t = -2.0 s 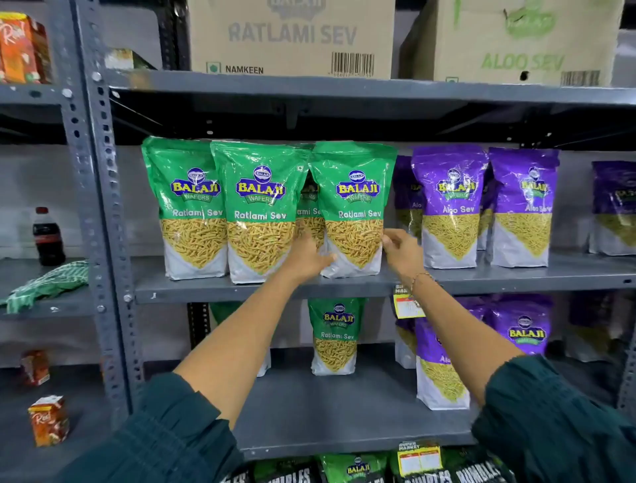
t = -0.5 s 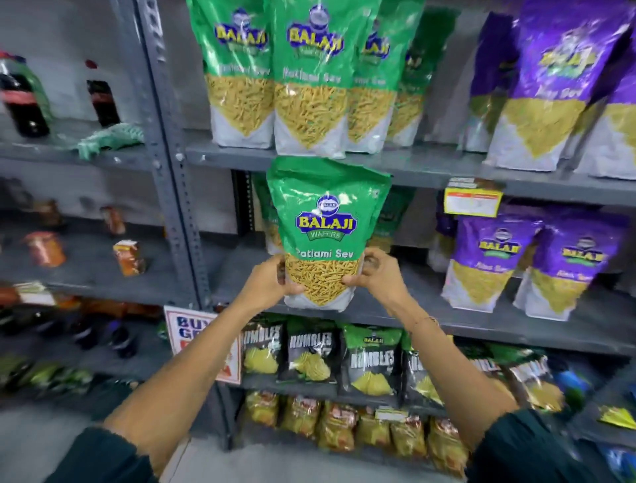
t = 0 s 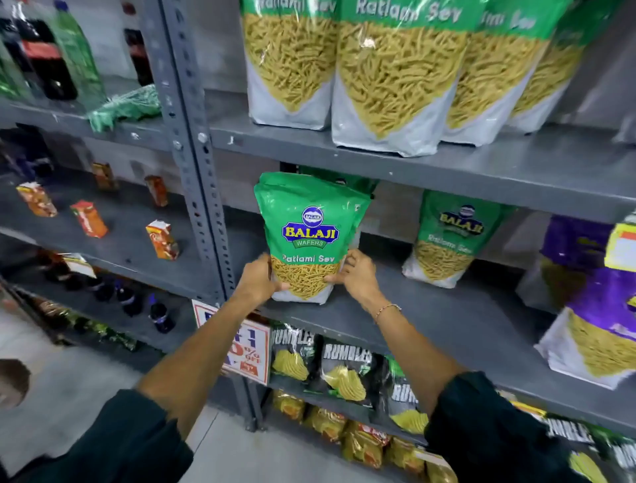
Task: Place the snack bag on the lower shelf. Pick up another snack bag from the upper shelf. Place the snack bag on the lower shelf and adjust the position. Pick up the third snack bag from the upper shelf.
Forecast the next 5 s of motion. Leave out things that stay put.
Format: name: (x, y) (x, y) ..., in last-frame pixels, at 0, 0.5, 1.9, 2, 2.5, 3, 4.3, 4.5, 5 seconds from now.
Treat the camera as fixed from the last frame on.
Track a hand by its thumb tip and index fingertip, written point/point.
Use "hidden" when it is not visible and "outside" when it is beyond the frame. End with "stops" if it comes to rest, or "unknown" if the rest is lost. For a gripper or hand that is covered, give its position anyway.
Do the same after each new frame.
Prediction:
green Ratlami Sev snack bag: (402, 50) (402, 50) outside outside (470, 35) (418, 270) (405, 256) (402, 263) (402, 263)
green Ratlami Sev snack bag: (497, 55) (497, 55) (497, 55) (497, 55) (497, 55) (497, 55) (497, 55) (497, 55) outside
left hand: (290, 287)/(277, 267) (286, 280)/(272, 264) (376, 109)/(339, 69) (375, 112)/(339, 75) (391, 188)/(351, 126) (378, 354)/(362, 293) (374, 279)/(360, 283) (408, 250)/(407, 251) (451, 70)/(427, 51)
right hand: (323, 281)/(335, 259) (317, 272)/(325, 251) (422, 87)/(440, 74) (423, 91)/(443, 71) (475, 174)/(509, 126) (422, 361)/(439, 327) (434, 303)/(430, 289) (456, 267)/(448, 263) (537, 84)/(542, 78)

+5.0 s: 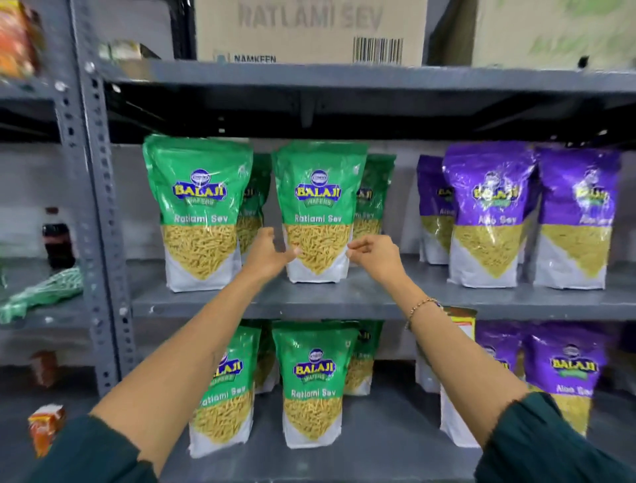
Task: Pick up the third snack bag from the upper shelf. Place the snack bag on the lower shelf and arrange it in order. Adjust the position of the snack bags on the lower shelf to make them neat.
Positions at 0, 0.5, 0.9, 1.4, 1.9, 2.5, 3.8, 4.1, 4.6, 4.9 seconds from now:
green Ratlami Sev snack bag: (314, 382) (314, 382) (314, 382) (314, 382) (314, 382) (314, 382) (314, 382) (314, 373) (346, 370) (359, 368)
green Ratlami Sev snack bag: (318, 211) (325, 210) (362, 208) (360, 275) stops
green Ratlami Sev snack bag: (200, 212) (200, 212) (200, 212) (200, 212) (200, 212) (233, 205) (226, 273) stops
left hand: (301, 248)/(287, 238) (313, 259)/(298, 251) (351, 261)/(333, 249) (347, 264)/(325, 244) (198, 250)/(147, 240) (222, 254)/(218, 241) (287, 413)/(273, 408) (304, 436)/(286, 410) (338, 426)/(327, 409) (349, 423)/(338, 406)
right hand: (347, 251)/(350, 247) (339, 262)/(348, 249) (378, 262)/(386, 247) (388, 247)/(403, 238) (234, 253)/(256, 236) (238, 259)/(248, 250) (332, 422)/(333, 420) (332, 432)/(349, 404) (365, 431)/(366, 408) (375, 430)/(377, 409)

